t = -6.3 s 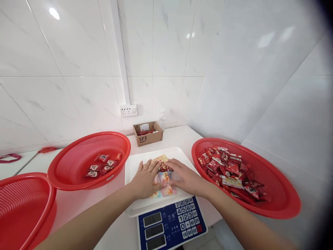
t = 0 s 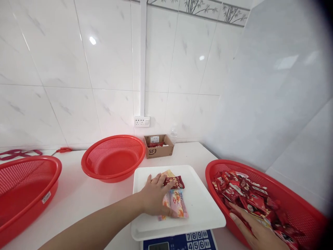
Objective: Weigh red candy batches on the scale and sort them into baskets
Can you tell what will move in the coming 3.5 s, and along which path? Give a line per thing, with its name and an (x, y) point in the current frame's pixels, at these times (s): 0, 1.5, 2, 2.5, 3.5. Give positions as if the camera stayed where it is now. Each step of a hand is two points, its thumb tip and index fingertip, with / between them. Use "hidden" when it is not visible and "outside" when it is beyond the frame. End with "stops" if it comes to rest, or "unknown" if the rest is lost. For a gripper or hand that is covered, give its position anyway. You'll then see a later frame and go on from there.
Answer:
bunch of yellow and pink candy packets: (165, 187) (151, 157) (124, 161) stops
pair of maroon and pink-blue candy packets: (176, 195) (176, 195) (176, 195) (188, 182) (118, 143)
left hand: (178, 219)/(175, 181) (145, 160)/(148, 156) (175, 212)/(178, 179) (192, 196)/(192, 179) (121, 142)/(119, 141)

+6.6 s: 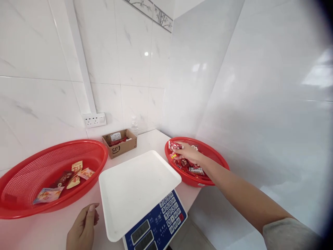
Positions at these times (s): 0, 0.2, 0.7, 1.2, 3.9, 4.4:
red candy packet with white logo: (175, 146) (155, 161) (146, 178) (151, 175) (128, 174) (127, 175)
red candy with yellow lettering: (174, 156) (154, 171) (140, 209) (145, 190) (132, 201) (134, 196)
left hand: (94, 206)/(97, 209) (93, 207)/(96, 208) (102, 202)/(100, 197) (155, 193)/(154, 175) (132, 192)/(129, 175) (134, 196)/(132, 182)
right hand: (172, 149)/(171, 142) (158, 159)/(154, 151) (187, 167)/(181, 161) unknown

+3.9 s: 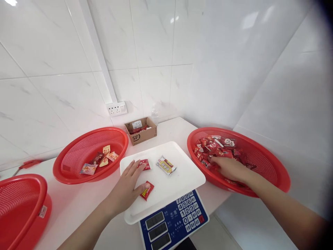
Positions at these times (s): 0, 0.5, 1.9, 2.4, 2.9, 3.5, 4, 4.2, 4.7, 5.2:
white and yellow candy packet: (166, 165) (166, 165) (166, 165) (166, 165) (166, 165) (166, 165) (166, 165) (166, 165) (159, 174) (158, 176)
small orange-red candy: hidden (174, 159) (144, 178) (144, 178) (144, 178) (144, 178) (144, 178) (144, 178) (144, 178) hidden
red candy with yellow lettering: hidden hidden hidden hidden hidden hidden (213, 154) (176, 170) (151, 176) (149, 178)
left hand: (147, 183)/(145, 165) (149, 187)/(148, 172) (140, 189)/(133, 170) (134, 197)/(127, 180) (137, 201)/(134, 183) (139, 203)/(137, 184) (138, 203)/(140, 188) (141, 204)/(144, 191) (142, 206)/(146, 192) (148, 196)/(149, 180)

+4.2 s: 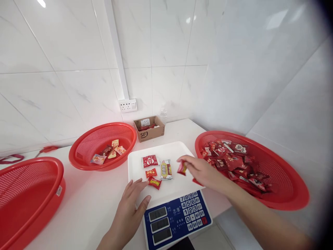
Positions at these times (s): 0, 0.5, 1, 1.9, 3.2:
red candy with yellow lettering: (155, 183) (155, 183) (154, 186) (163, 177) (170, 183)
red candy with yellow lettering: (183, 168) (157, 170) (156, 172) hidden (158, 177)
left hand: (146, 195)/(149, 184) (147, 197)/(151, 185) (153, 189)/(155, 175) (177, 184)/(173, 162) (169, 183)/(166, 164)
right hand: (186, 162)/(177, 162) (173, 165)/(167, 162) (168, 178)/(162, 175) (195, 166)/(191, 163) (194, 164)/(189, 158)

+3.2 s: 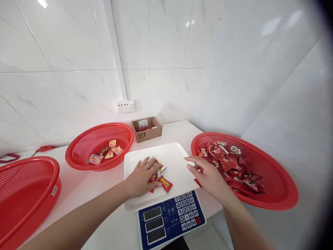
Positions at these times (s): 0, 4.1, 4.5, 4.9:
red candy with yellow lettering: (165, 183) (165, 183) (164, 185) (164, 176)
small orange-red candy: (146, 173) (146, 173) (154, 182) hidden
left hand: (163, 183)/(162, 165) (126, 175)/(126, 165) (166, 191)/(165, 166) (161, 177)/(161, 163)
right hand: (189, 164)/(184, 159) (212, 169)/(211, 164) stops

